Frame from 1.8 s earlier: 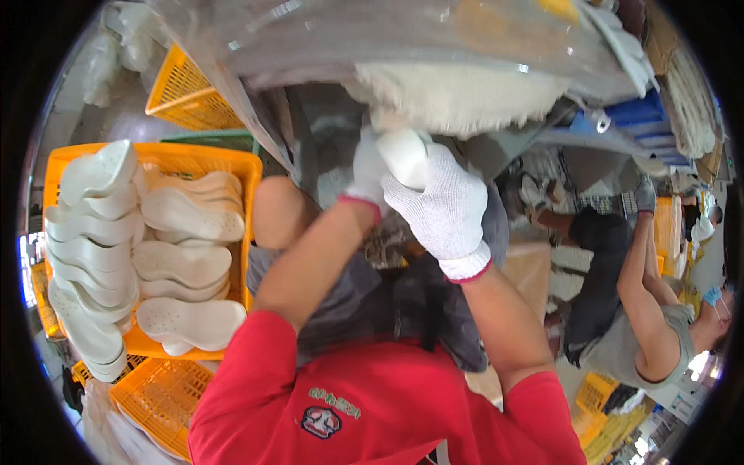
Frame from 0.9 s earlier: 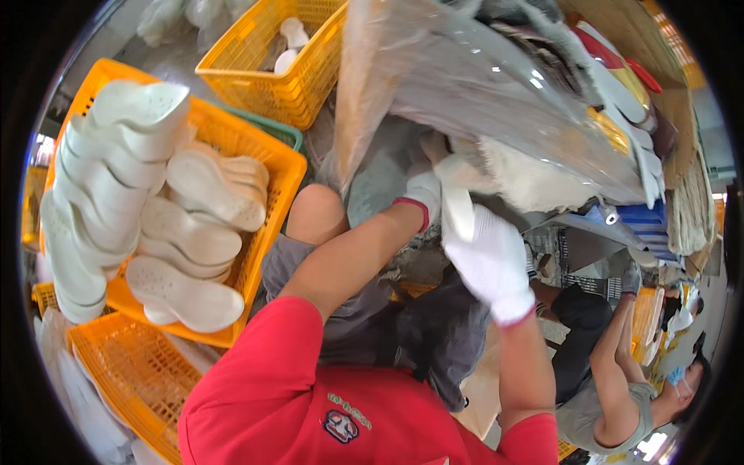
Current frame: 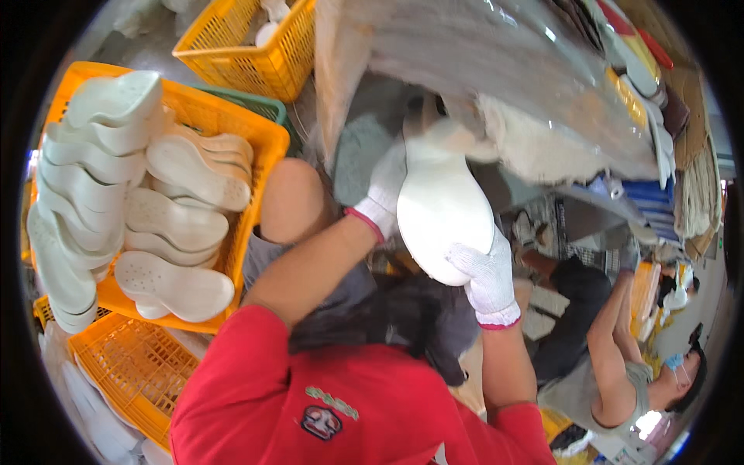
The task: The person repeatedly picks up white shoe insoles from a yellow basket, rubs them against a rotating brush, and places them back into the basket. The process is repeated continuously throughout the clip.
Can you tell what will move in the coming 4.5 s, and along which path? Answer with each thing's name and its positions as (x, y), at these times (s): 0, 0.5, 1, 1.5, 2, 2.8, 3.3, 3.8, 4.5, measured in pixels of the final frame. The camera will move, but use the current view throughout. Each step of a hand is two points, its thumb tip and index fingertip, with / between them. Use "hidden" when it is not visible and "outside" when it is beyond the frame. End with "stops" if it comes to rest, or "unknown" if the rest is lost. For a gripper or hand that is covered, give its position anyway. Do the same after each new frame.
white shoe insole: (442, 203) (523, 305) hidden hidden hidden hidden hidden hidden hidden
white shoe insole: (114, 99) (114, 99) (231, 253) (484, 261) (497, 178) (534, 210) (453, 199) (487, 203) (450, 165)
left hand: (417, 145)/(438, 145) (247, 139)/(231, 121) (224, 339)/(232, 321) (450, 205)/(445, 199) (457, 134)/(459, 136) (502, 157)/(490, 161) (462, 190)/(449, 171) (473, 173)/(484, 174) (456, 164)/(431, 139)
right hand: (443, 238)/(448, 204) (474, 278)/(483, 257) (446, 301)/(456, 267) (499, 314)/(514, 291) (531, 203)/(538, 173) (509, 232)/(561, 212) (510, 150)/(502, 151) (471, 251)/(466, 224) (440, 182)/(457, 176)

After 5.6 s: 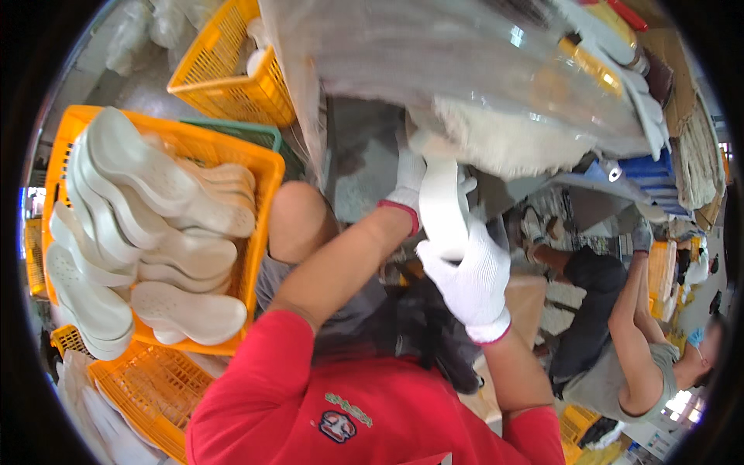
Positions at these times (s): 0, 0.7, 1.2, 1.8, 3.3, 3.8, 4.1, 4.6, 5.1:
white shoe insole: (442, 203) (436, 182) (446, 208) (453, 202) (431, 196) (439, 184) (437, 231) (539, 291) hidden
white shoe insole: (142, 160) (142, 160) (142, 160) (142, 160) (142, 160) (142, 160) (142, 160) (142, 160) (295, 450)
left hand: (402, 129)/(444, 129) (417, 154)/(442, 153) (424, 110)/(454, 124) (426, 132)/(441, 134) (391, 149)/(420, 152) (410, 138)/(432, 142) (389, 159)/(420, 158) (242, 211)/(223, 194) (304, 445)/(328, 416)
right hand: (424, 244)/(450, 214) (414, 201)/(440, 175) (415, 194)/(417, 197) (464, 216)/(471, 195) (426, 205)/(442, 179) (450, 180)/(452, 167) (433, 283)/(457, 244) (497, 311)/(510, 291) (470, 293)/(446, 281)

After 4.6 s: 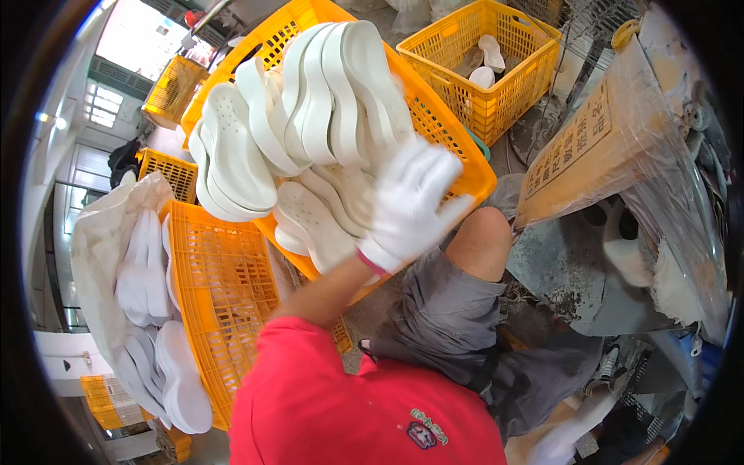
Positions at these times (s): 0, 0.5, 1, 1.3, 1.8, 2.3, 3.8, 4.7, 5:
white shoe insole: (378, 87) (499, 418) (606, 404) (618, 369) (610, 283) (590, 318) (593, 297) (583, 306) (581, 312)
left hand: (462, 202)/(462, 179) (417, 421)/(476, 407) (588, 346)/(598, 323) (623, 318)/(623, 316) (581, 255)/(558, 226) (590, 316)/(594, 294) (597, 241)/(621, 272) (614, 238)/(622, 259) (599, 258)/(612, 274)
right hand: (554, 409)/(572, 400) (557, 380)/(546, 360) (596, 448)/(606, 437) (576, 413)/(607, 406) (643, 312)/(645, 297) (645, 290)/(641, 284) (577, 314)/(594, 291) (579, 297)/(596, 275) (535, 350)/(572, 337)

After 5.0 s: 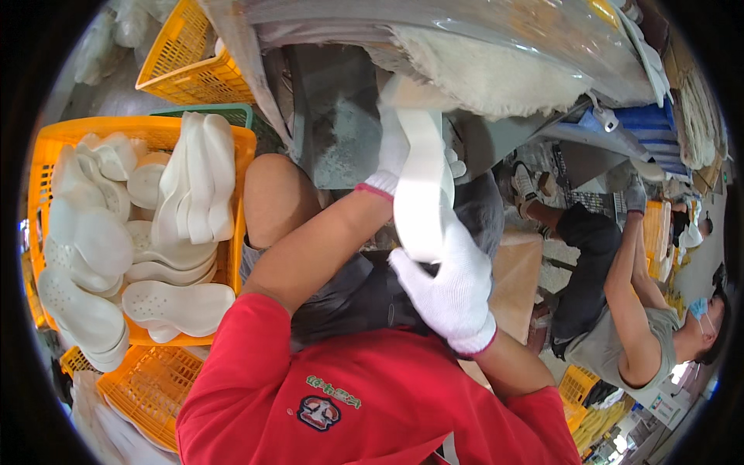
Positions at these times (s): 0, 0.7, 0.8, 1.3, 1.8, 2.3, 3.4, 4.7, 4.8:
white shoe insole: (422, 180) (412, 126) (410, 138) (421, 202) (424, 183) (426, 188) (442, 184) hidden hidden
stack of white insoles: (195, 178) (195, 178) (195, 178) (195, 178) (195, 178) (195, 178) (195, 178) (165, 184) (170, 202)
left hand: (412, 111)/(443, 114) (383, 99)/(410, 93) (386, 99)/(421, 101) (380, 103)/(420, 108) (385, 108)/(408, 110) (380, 107)/(412, 115) (386, 107)/(415, 103) (167, 210)/(159, 207) (195, 227)/(189, 220)
right hand: (401, 254)/(432, 212) (384, 148)/(414, 126) (382, 156)/(413, 127) (407, 186)/(419, 131) (417, 204)/(427, 145) (424, 208)/(431, 155) (465, 237)/(456, 197) (318, 276)/(303, 221) (276, 276)/(253, 224)

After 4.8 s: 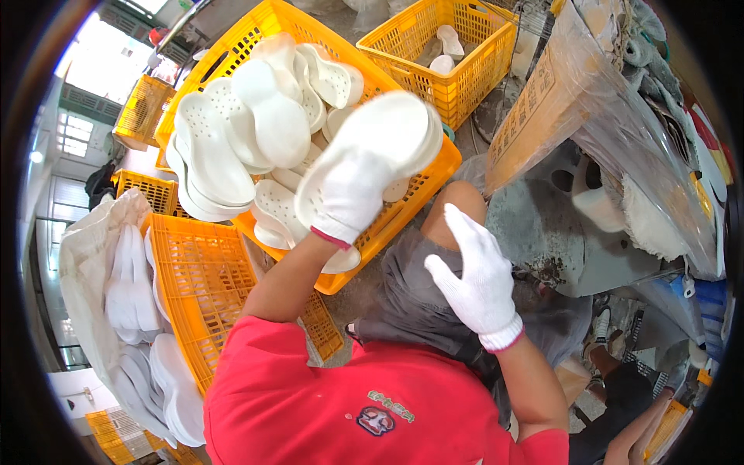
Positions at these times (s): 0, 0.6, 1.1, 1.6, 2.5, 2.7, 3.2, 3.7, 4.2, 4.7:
stack of white insoles: (374, 153) (400, 182) stops
white shoe insole: hidden (367, 166) (352, 153) (589, 321) (582, 245) (564, 258) (623, 282) (570, 276) (563, 265) (574, 232)
left hand: (380, 187)/(380, 178) (384, 179)/(385, 155) (362, 136)/(363, 132) (562, 303)/(573, 276) (557, 234)/(532, 207) (566, 255)/(555, 211) (614, 243)/(607, 247) (586, 271)/(580, 257) (563, 205)/(589, 242) (574, 236)/(561, 211)
right hand: (440, 266)/(457, 220) (473, 305)/(484, 282) (534, 325)/(536, 291) (596, 367)/(610, 353) (630, 259)/(632, 244) (623, 245)/(619, 236) (610, 297)/(649, 299) (620, 242)/(622, 237) (549, 296)/(565, 262) (569, 233)/(582, 230)

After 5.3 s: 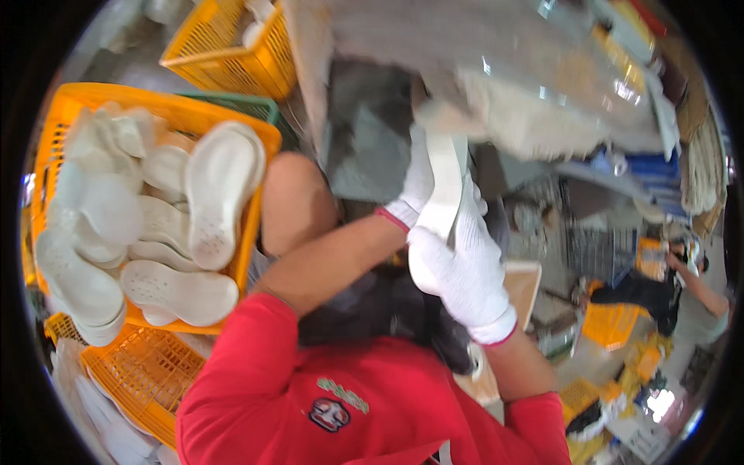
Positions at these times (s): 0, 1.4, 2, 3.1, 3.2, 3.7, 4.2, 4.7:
white shoe insole: (442, 198) (430, 159) (436, 188) (537, 264) (539, 291) hidden hidden hidden
white shoe insole: (219, 195) (219, 195) (219, 195) (219, 195) (221, 180) (274, 197) (514, 232) (451, 156)
left hand: (416, 114)/(470, 146) (422, 129)/(415, 124) (419, 126)/(440, 130) (302, 183)/(272, 154) (248, 196)/(202, 164) (272, 242)/(260, 183) (503, 174)/(507, 174) (418, 154)/(379, 130)
right hand: (413, 233)/(451, 179) (415, 179)/(450, 144) (424, 235)/(442, 186) (516, 302)/(527, 285) (516, 322)/(531, 305) (447, 301)/(457, 256) (499, 304)/(529, 274) (518, 149)/(509, 141)

